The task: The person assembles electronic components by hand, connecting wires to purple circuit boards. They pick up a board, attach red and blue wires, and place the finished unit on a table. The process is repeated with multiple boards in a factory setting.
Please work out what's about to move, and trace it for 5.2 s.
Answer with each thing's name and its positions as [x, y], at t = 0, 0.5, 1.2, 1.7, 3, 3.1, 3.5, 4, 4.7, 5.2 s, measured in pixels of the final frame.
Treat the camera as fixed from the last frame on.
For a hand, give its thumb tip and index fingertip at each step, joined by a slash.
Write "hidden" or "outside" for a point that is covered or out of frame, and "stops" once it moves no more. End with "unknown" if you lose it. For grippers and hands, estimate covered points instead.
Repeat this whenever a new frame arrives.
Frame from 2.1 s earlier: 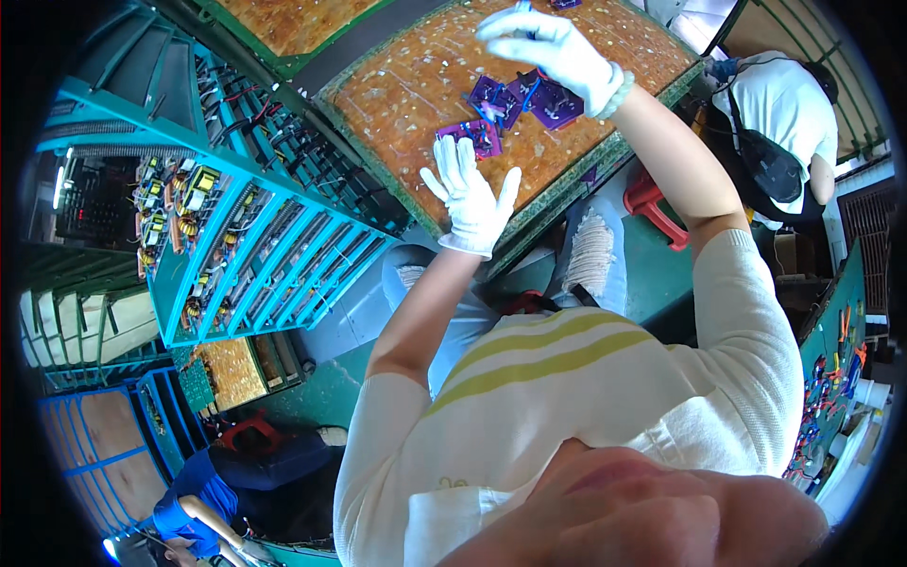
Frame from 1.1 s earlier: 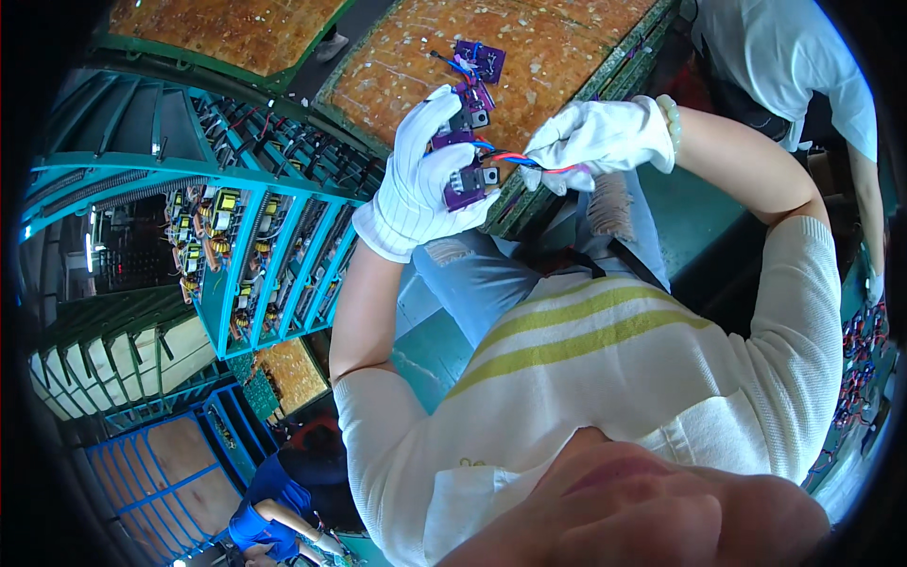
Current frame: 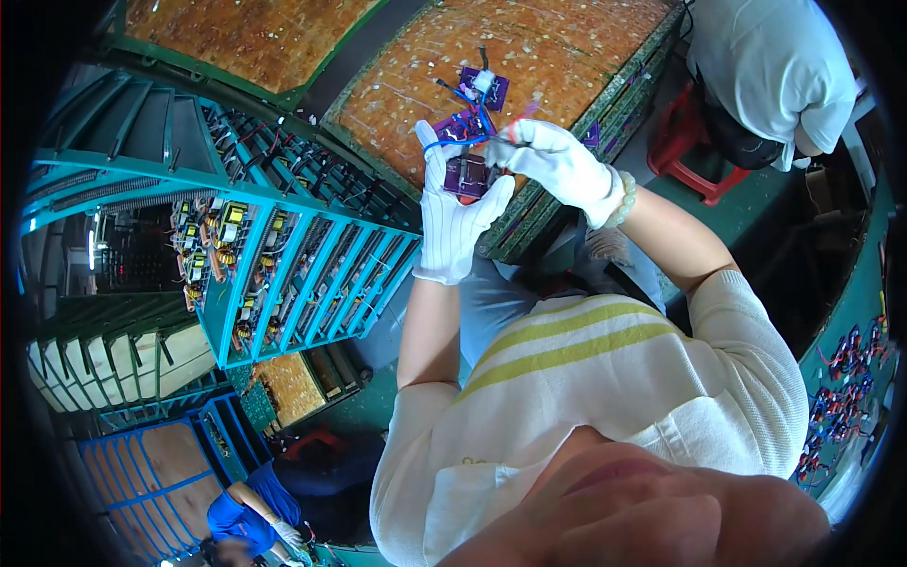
purple circuit board with red and blue wires: [468, 176] [471, 169] [510, 189] [523, 227] [500, 152] [501, 146] [514, 166] [532, 166] [534, 144] [509, 137]
left hand: [502, 176]/[432, 122] [480, 173]/[454, 139] [494, 198]/[499, 174] [505, 200]/[510, 187] [449, 122]/[504, 121] [480, 140]/[492, 137] [488, 155]/[487, 173] [481, 149]/[501, 166] [546, 168]/[534, 148] [497, 157]/[495, 140]
right hand: [503, 158]/[497, 152] [546, 124]/[568, 128] [522, 149]/[505, 129] [536, 157]/[518, 156] [499, 153]/[513, 120] [509, 146]/[518, 124] [543, 145]/[539, 128] [568, 131]/[554, 124] [574, 110]/[558, 107] [558, 146]/[550, 131]

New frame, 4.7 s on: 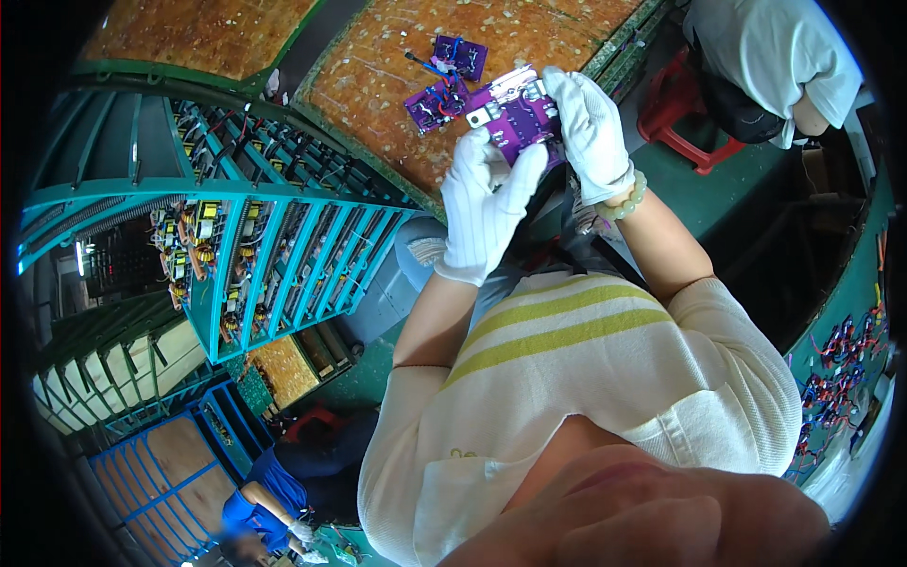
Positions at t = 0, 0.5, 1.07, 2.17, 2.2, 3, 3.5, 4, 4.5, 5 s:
purple circuit board with red and blue wires: [517, 122] [488, 115] [506, 120] [503, 176] [497, 176] [831, 291] [811, 278] [847, 294] [839, 348] hidden
left hand: [530, 150]/[517, 125] [475, 139]/[473, 118] [472, 150]/[474, 117] [447, 200]/[491, 151] [439, 182]/[480, 148] [523, 128]/[506, 103] [514, 131]/[496, 112] [509, 136]/[494, 116] [505, 137]/[494, 119] [503, 124]/[477, 89]
right hand: [562, 84]/[544, 80] [544, 125]/[535, 108] [571, 115]/[553, 113] [531, 232]/[487, 154] [531, 222]/[494, 169] [851, 332]/[832, 325] [851, 311]/[835, 303] [860, 329]/[847, 309] [848, 337]/[837, 337] [857, 259]/[870, 292]

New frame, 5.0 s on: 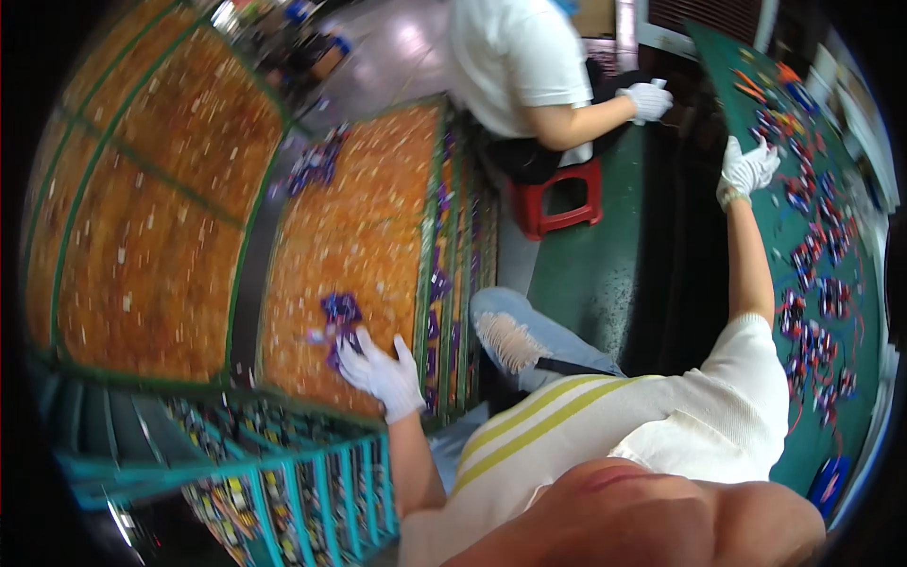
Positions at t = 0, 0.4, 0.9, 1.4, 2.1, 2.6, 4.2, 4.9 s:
purple circuit board with red and blue wires: [344, 347] [348, 349] [428, 381] [425, 354] [389, 363] [406, 358] [420, 406] [435, 355]
left hand: [397, 339]/[361, 329] [370, 344]/[345, 331] [405, 382]/[396, 371] [391, 379]/[394, 368] [345, 405]/[347, 384] [347, 379]/[345, 366] [414, 360]/[413, 365] [308, 383]/[341, 349]
right hand: [734, 137]/[766, 138] [535, 195]/[531, 187] [411, 335]/[413, 368] [428, 342]/[411, 349] [425, 300]/[415, 293] [418, 355]/[386, 335] [424, 371]/[410, 360] [448, 263]/[448, 269]

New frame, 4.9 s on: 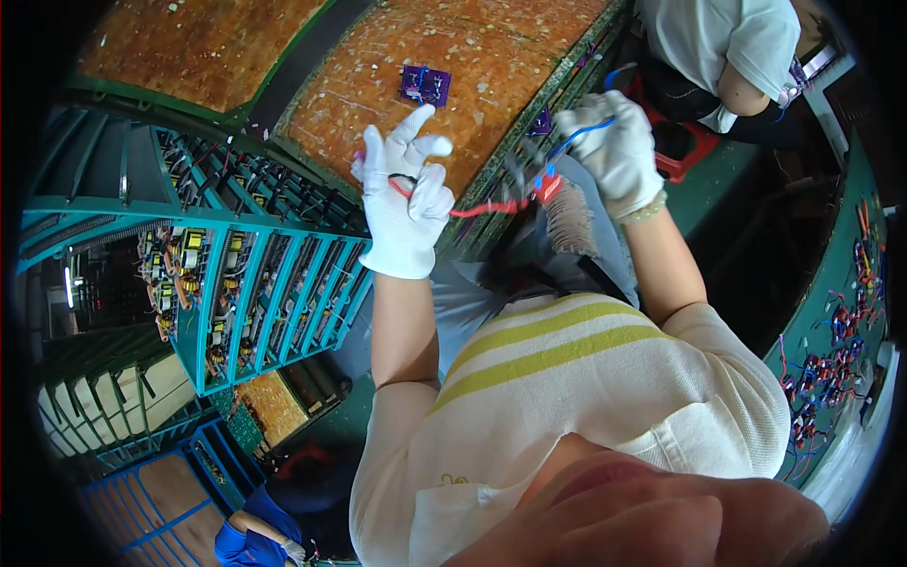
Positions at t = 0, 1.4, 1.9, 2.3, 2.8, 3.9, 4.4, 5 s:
purple circuit board with red and blue wires: [534, 177] [482, 198] [476, 213] [472, 221] [476, 168] [458, 163] [479, 178] [478, 185]
left hand: [365, 132]/[429, 112] [367, 185]/[432, 175] [298, 194]/[339, 192] [302, 180]/[322, 187] [292, 217]/[347, 222] [443, 153]/[434, 152] [402, 162]/[432, 157] [403, 163]/[444, 165]
right hand: [597, 102]/[592, 107] [503, 189]/[520, 110] [497, 245]/[480, 141] [476, 277]/[461, 180] [462, 205]/[465, 136] [481, 178]/[466, 148] [512, 145]/[500, 135] [522, 143]/[499, 134]

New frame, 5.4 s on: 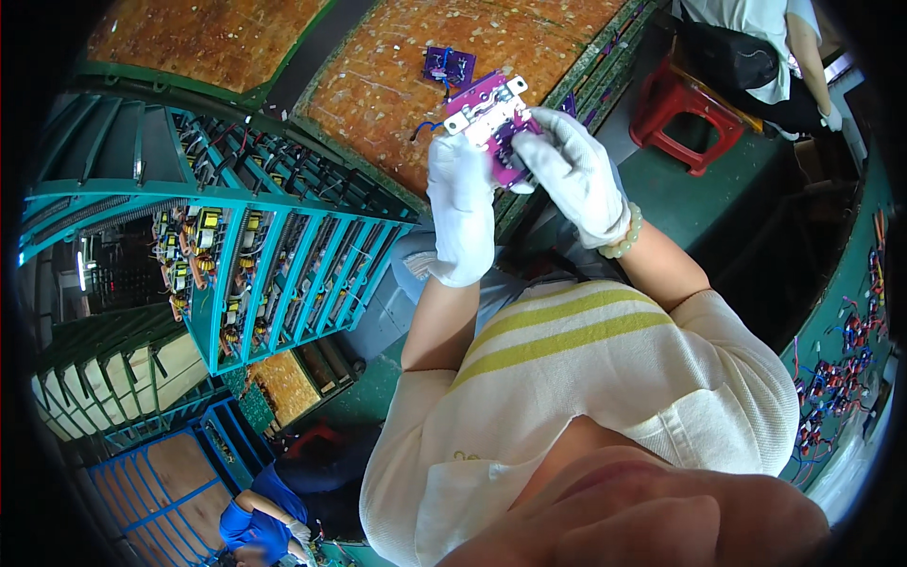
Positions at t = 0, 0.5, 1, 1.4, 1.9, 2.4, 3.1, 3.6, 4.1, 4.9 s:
purple circuit board with red and blue wires: [495, 128] [501, 124] [500, 122] [501, 129] [563, 185] [718, 151] [852, 314] hidden hidden hidden
purple circuit board with red and blue wires: [449, 67] [449, 67] [449, 67] [449, 67] [449, 67] [449, 67] [449, 67] [473, 92] [489, 171] [524, 165]
left hand: [467, 138]/[478, 114] [464, 149]/[466, 120] [435, 132]/[473, 110] [450, 145]/[458, 127] [524, 193]/[542, 189] [515, 136]/[523, 127] [458, 78]/[422, 71] [465, 93]/[465, 94] [472, 191]/[473, 167] [460, 166]/[461, 155]
right hand: [522, 151]/[523, 127] [566, 139]/[541, 117] [568, 124]/[535, 117] [585, 96]/[543, 144] [563, 128]/[528, 128] [725, 140]/[715, 140] [861, 309]/[856, 305] [801, 154]/[796, 144] [512, 106]/[444, 163] [522, 159]/[490, 121]

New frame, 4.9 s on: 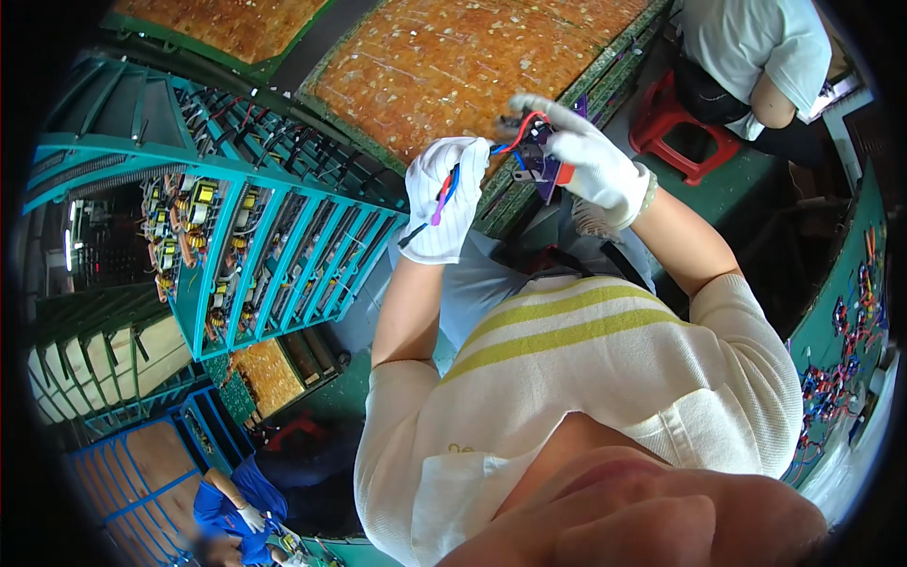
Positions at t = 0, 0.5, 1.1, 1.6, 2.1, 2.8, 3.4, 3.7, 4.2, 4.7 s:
purple circuit board with red and blue wires: [546, 153] [520, 144] [543, 163] [539, 158] [528, 179] [498, 130] [522, 181] [533, 179] [536, 200] [523, 198]
left hand: [482, 148]/[482, 139] [452, 119]/[484, 138] [495, 175]/[496, 146] [457, 133]/[488, 157] [485, 157]/[489, 163] [370, 152]/[396, 150] [533, 158]/[507, 115] [562, 201]/[497, 120] [501, 175]/[525, 141] [481, 158]/[512, 142]
right hand: [549, 145]/[513, 108] [546, 190]/[513, 211] [544, 127]/[502, 165] [552, 183]/[545, 198] [504, 165]/[495, 131] [597, 67]/[589, 103] [504, 148]/[499, 116] [525, 132]/[519, 121] [560, 135]/[559, 131] [575, 108]/[552, 112]

